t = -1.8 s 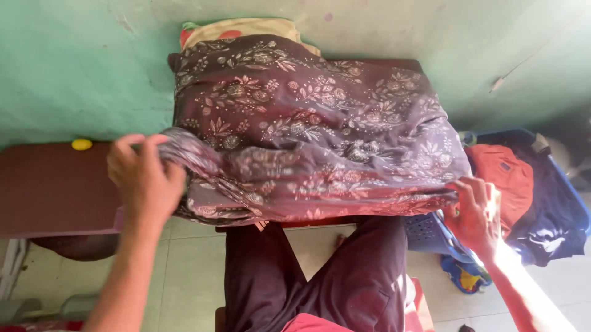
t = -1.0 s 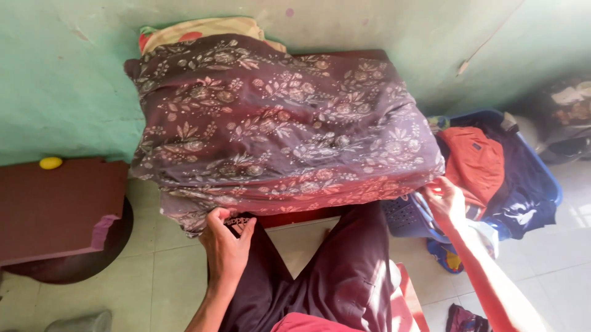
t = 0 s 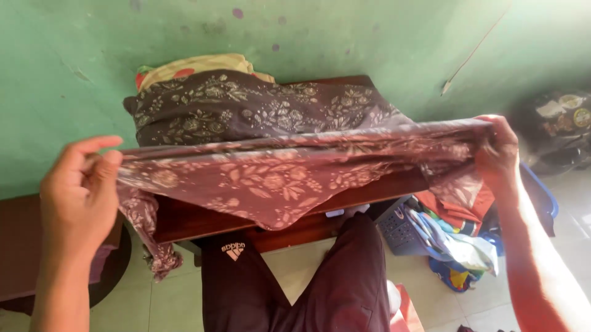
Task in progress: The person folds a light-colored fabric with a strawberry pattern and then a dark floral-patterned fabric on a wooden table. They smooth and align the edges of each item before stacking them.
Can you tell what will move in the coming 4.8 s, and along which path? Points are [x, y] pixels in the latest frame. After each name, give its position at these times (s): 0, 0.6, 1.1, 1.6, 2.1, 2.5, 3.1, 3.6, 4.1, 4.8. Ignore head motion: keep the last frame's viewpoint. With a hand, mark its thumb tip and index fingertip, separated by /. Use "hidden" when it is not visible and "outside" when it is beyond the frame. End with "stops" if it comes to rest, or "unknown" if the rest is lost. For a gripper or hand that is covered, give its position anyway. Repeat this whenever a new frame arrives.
dark purple floral fabric: [277, 148] [260, 152] [261, 152] [268, 164] [281, 161] [277, 165] [289, 156] [283, 144] [277, 154] [286, 154]
left hand: [118, 160]/[120, 146] [112, 163]/[103, 148] [106, 183]/[96, 168] [126, 202]/[122, 191] [138, 247]/[145, 252] [107, 164]/[106, 172] [157, 89]/[142, 81] [152, 142]/[138, 159] [133, 161]/[133, 163] [164, 107]/[157, 78]
right hand: [476, 134]/[473, 126] [416, 138]/[418, 132] [396, 123]/[395, 120] [435, 239]/[430, 227] [516, 207]/[500, 198] [462, 145]/[458, 142] [398, 124]/[406, 120] [361, 157]/[360, 140] [363, 188]/[357, 168] [362, 126]/[356, 103]

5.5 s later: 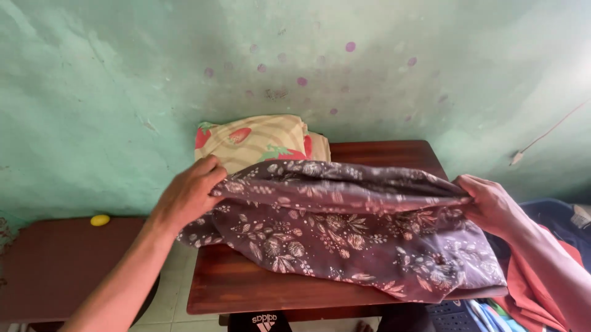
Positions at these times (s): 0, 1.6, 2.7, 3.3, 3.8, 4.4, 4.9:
dark purple floral fabric: [346, 226] [342, 236] [334, 216] [333, 265] [357, 213] [343, 195] [337, 192]
left hand: [224, 196]/[226, 181] [163, 201]/[169, 191] [174, 163]/[183, 159] [162, 293]/[168, 273] [194, 163]/[190, 154] [224, 146]/[217, 138] [309, 285]/[312, 241]
right hand: [461, 204]/[459, 196] outside [497, 153]/[497, 140] [535, 286]/[523, 267] unknown

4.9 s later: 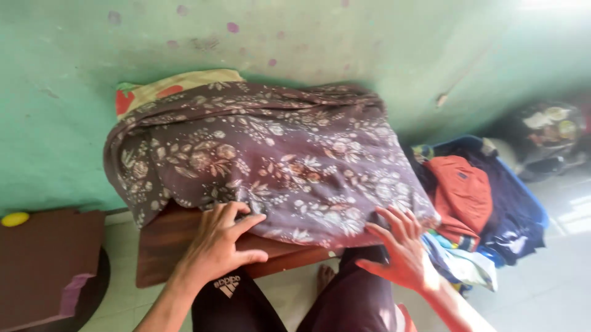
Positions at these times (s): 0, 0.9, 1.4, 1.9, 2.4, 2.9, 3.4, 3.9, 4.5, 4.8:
dark purple floral fabric: [277, 161] [277, 165] [276, 166] [280, 163] [273, 161] [276, 146] [285, 148] [275, 154] [292, 215] [290, 225]
left hand: [261, 258]/[259, 215] [278, 212]/[273, 210] [204, 229]/[222, 225] [267, 175]/[256, 182] [249, 231]/[238, 218] [223, 136]/[216, 117] [173, 198]/[151, 165] [122, 193]/[120, 174] [144, 286]/[150, 246] [152, 238]/[139, 252]
right hand: [356, 264]/[365, 226] [374, 237]/[364, 231] [452, 230]/[437, 228] [279, 222]/[292, 195] [426, 230]/[416, 222] [404, 142]/[404, 118] [357, 186]/[347, 163] [377, 186]/[379, 162] [406, 222]/[390, 200] [356, 206]/[345, 190]

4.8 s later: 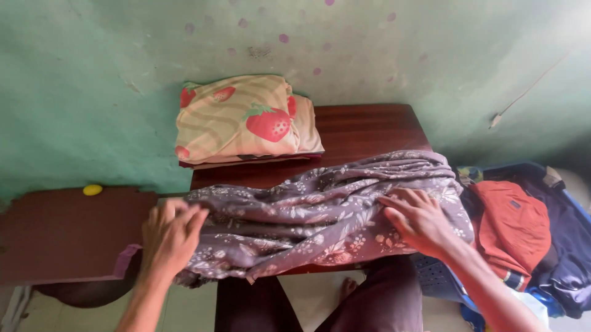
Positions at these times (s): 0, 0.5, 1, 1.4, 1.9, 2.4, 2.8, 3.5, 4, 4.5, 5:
dark purple floral fabric: [323, 219] [327, 205] [317, 197] [313, 193] [332, 201] [332, 200] [286, 201] [347, 197] [327, 197] [328, 188] [339, 199]
left hand: [204, 212]/[192, 223] [232, 178]/[221, 173] [254, 202]/[237, 175] [243, 195]/[227, 168] [170, 222]/[191, 249] [195, 217]/[208, 230] [103, 184]/[56, 165] [216, 182]/[197, 180] [176, 183]/[169, 194] [190, 215]/[191, 217] [210, 208]/[206, 217]
right hand: [391, 212]/[381, 195] [388, 197]/[386, 175] [402, 154]/[406, 132] [358, 183]/[352, 161] [236, 207]/[226, 188] [184, 209]/[183, 199] [182, 195]/[178, 171] [320, 163]/[322, 158] [221, 175]/[202, 165] [208, 166]/[208, 162] [198, 187]/[202, 177]

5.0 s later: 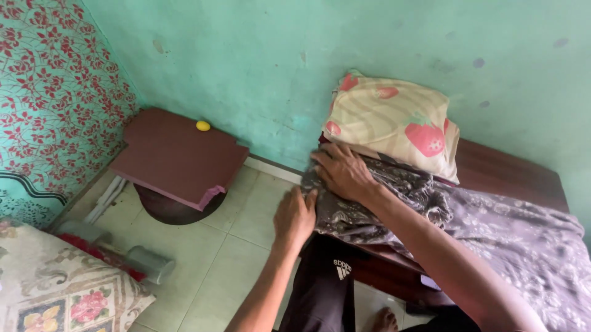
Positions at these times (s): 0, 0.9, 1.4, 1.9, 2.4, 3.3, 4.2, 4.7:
dark purple floral fabric: [452, 226] [509, 234] [500, 238] [480, 234] [483, 236] [436, 225] [409, 216] [414, 216]
left hand: [314, 186]/[301, 192] [440, 153]/[438, 145] [425, 169]/[392, 160] [398, 166]/[384, 173] [397, 160]/[380, 164] [380, 199]/[379, 177] [398, 176]/[409, 164] [405, 186]/[433, 159]
right hand: [316, 164]/[318, 155] [475, 131]/[434, 144] [485, 212]/[496, 198] [464, 227]/[484, 205] [416, 268]/[409, 229] [503, 211]/[514, 196] [504, 202]/[505, 168] [560, 243]/[569, 234]

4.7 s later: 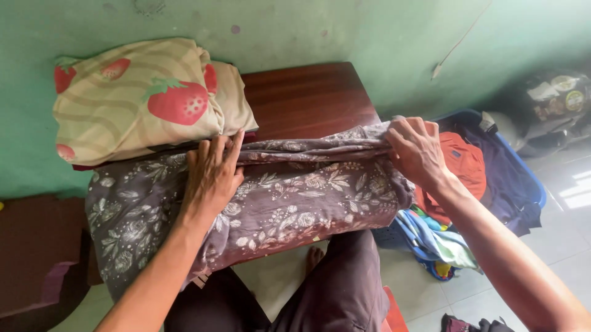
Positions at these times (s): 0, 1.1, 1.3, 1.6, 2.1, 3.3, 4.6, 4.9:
dark purple floral fabric: [259, 198] [258, 194] [265, 196] [258, 194] [258, 191] [275, 186] [302, 208] [325, 185]
left hand: [237, 171]/[242, 131] [253, 182]/[241, 152] [253, 180]/[241, 151] [238, 171]/[230, 149] [180, 188]/[151, 171] [186, 202]/[173, 173] [207, 296]/[223, 260] [278, 156]/[269, 137]
right hand: [390, 151]/[391, 140] [280, 158]/[280, 130] [301, 145]/[302, 122] [247, 187]/[245, 160] [243, 179]/[243, 148] [333, 132]/[329, 121] [335, 263]/[313, 249] [389, 205]/[375, 204]

